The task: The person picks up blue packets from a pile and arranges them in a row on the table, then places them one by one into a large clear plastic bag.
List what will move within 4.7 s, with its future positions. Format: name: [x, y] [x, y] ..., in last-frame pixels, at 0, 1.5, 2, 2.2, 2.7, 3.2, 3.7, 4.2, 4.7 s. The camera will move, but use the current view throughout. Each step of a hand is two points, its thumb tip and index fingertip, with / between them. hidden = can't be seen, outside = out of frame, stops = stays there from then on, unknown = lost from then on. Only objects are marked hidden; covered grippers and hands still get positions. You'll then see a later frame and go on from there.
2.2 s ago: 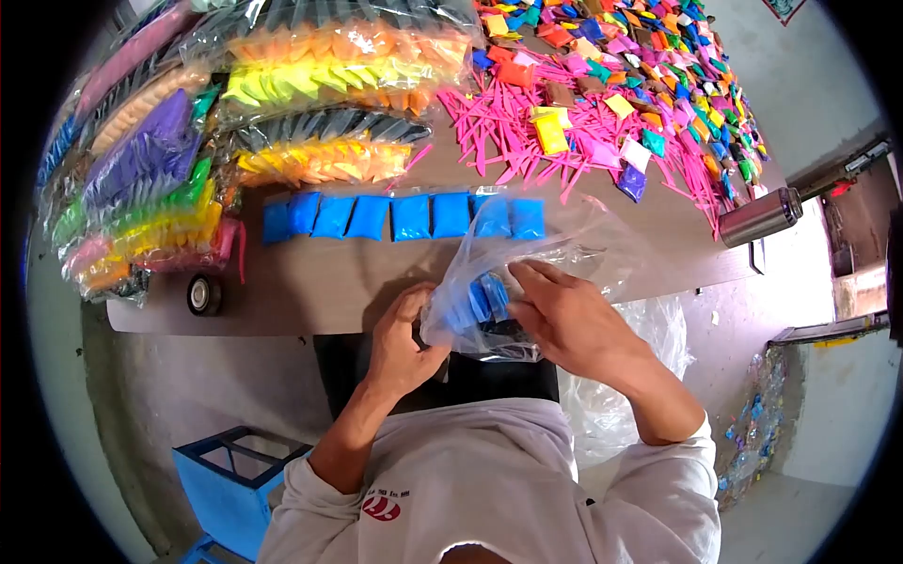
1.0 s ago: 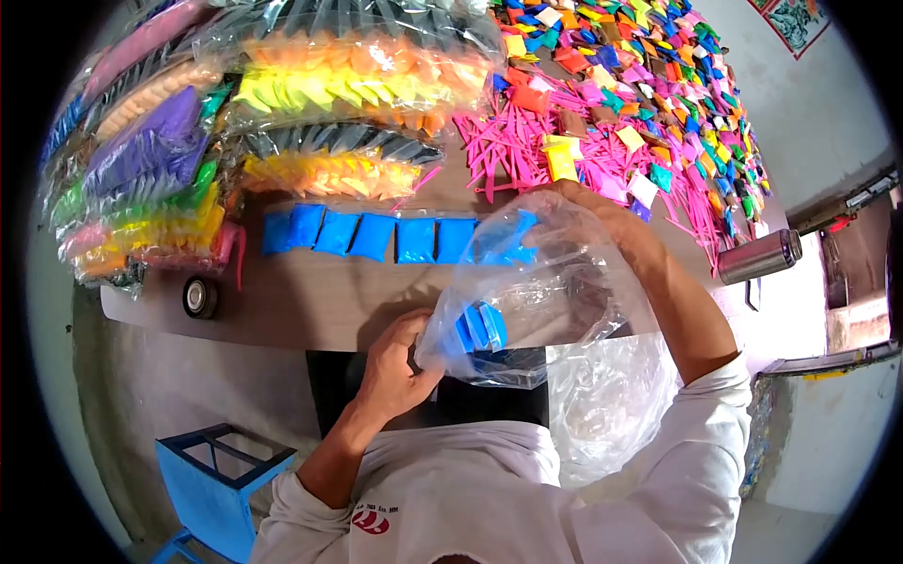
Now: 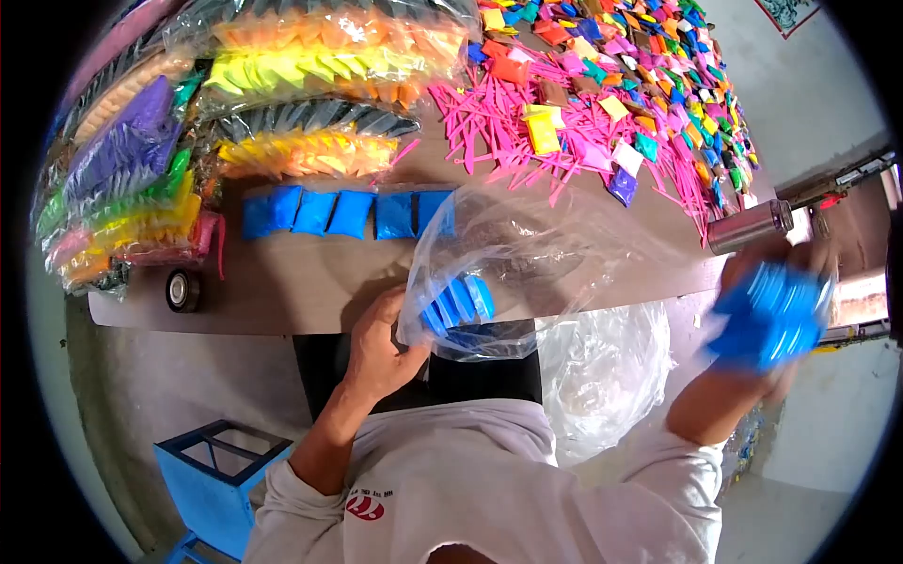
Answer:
large clear plastic bag with blue packets: [508, 275] [511, 284] [497, 289] [494, 284] [484, 285] [492, 299] [510, 272] [511, 267] [511, 277]
blue packet: [779, 303] [508, 291] hidden hidden hidden hidden hidden hidden hidden
blue packet: [755, 336] [496, 295] hidden hidden hidden hidden hidden hidden hidden
blue packet: [436, 213] [436, 213] [436, 213] [436, 213] [404, 202] [405, 219] [689, 243] [543, 269] [530, 274]
blue packet: [394, 216] [394, 216] [394, 216] [394, 216] [394, 216] [400, 231] [666, 279] [526, 275] [516, 280]
right hand: [741, 272]/[759, 244] [595, 328]/[595, 298] [461, 179]/[464, 167] [460, 202]/[457, 179] [404, 221]/[415, 199] [411, 226]/[405, 191] [646, 280]/[682, 209] [541, 284]/[561, 263] [529, 294]/[554, 279]

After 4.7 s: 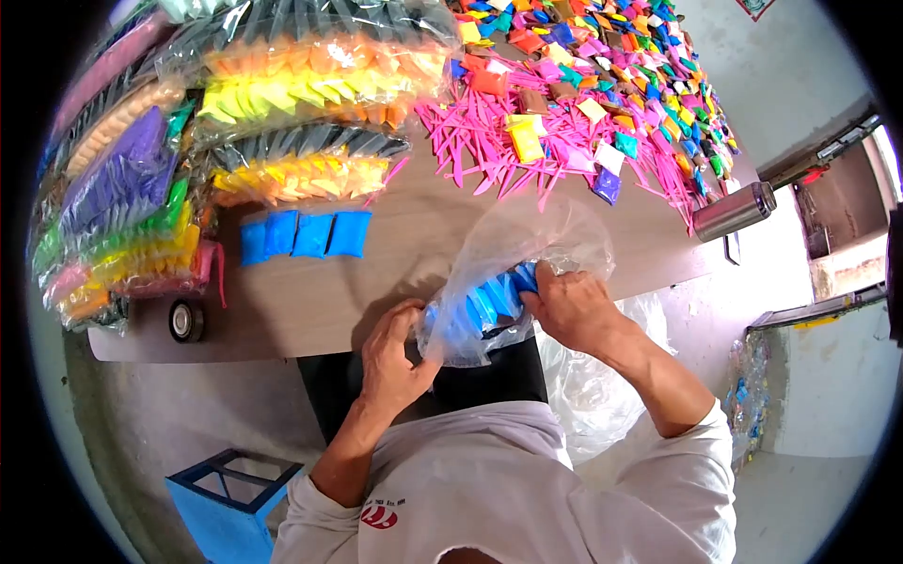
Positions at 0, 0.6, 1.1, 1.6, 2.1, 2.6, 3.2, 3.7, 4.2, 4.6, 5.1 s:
large clear plastic bag with blue packets: [508, 282] [512, 285] [497, 302] [486, 306] [481, 304] [508, 293] [514, 288] stops
blue packet: [526, 278] [532, 284] [526, 291] [518, 300] [512, 293] [529, 288] [535, 283] hidden hidden hidden hidden
blue packet: [514, 285] [521, 292] [516, 296] [509, 303] [503, 300] [520, 291] [523, 288] hidden hidden hidden hidden
blue packet: [348, 233] [348, 233] [348, 233] [349, 248] [314, 241] [285, 207] [586, 268] [564, 269] [561, 272] [543, 275] [557, 265]
blue packet: [313, 234] [313, 234] [313, 234] [313, 234] [309, 239] [285, 222] [566, 285] [550, 279] [548, 281] [532, 282] [546, 272]
right hand: [527, 297]/[549, 280] [615, 347]/[612, 333] [340, 230]/[356, 216] [351, 245]/[342, 211] [310, 238]/[316, 214] [306, 206]/[303, 175] [585, 302]/[599, 295] [570, 278]/[574, 263] [562, 292]/[573, 262] [548, 275]/[558, 259] [632, 302]/[618, 282]

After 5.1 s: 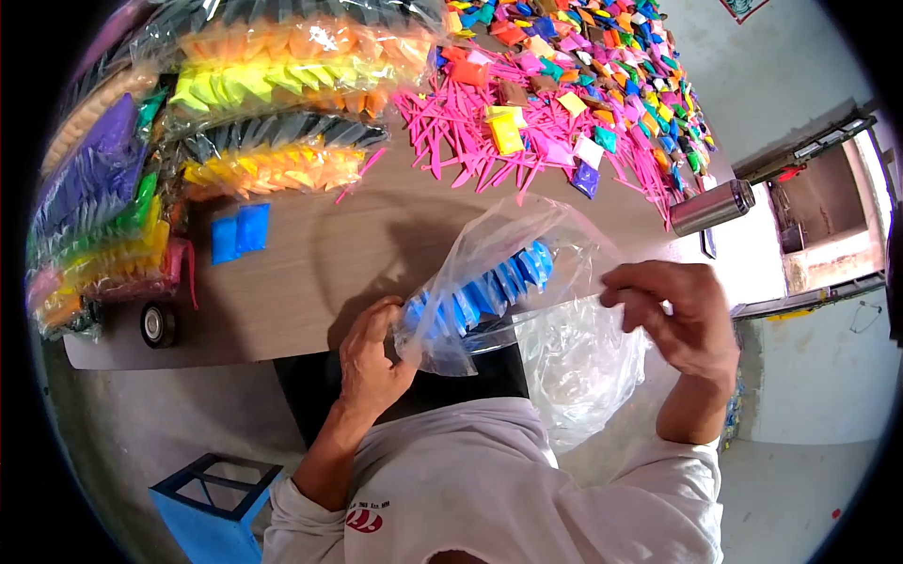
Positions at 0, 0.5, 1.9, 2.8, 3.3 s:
blue packet: [253, 227] [253, 227] [517, 385] [519, 272] [514, 272]
right hand: [623, 299]/[610, 279] [277, 407]/[246, 381] [514, 407]/[541, 367] [524, 283]/[537, 271] [521, 278]/[535, 271]

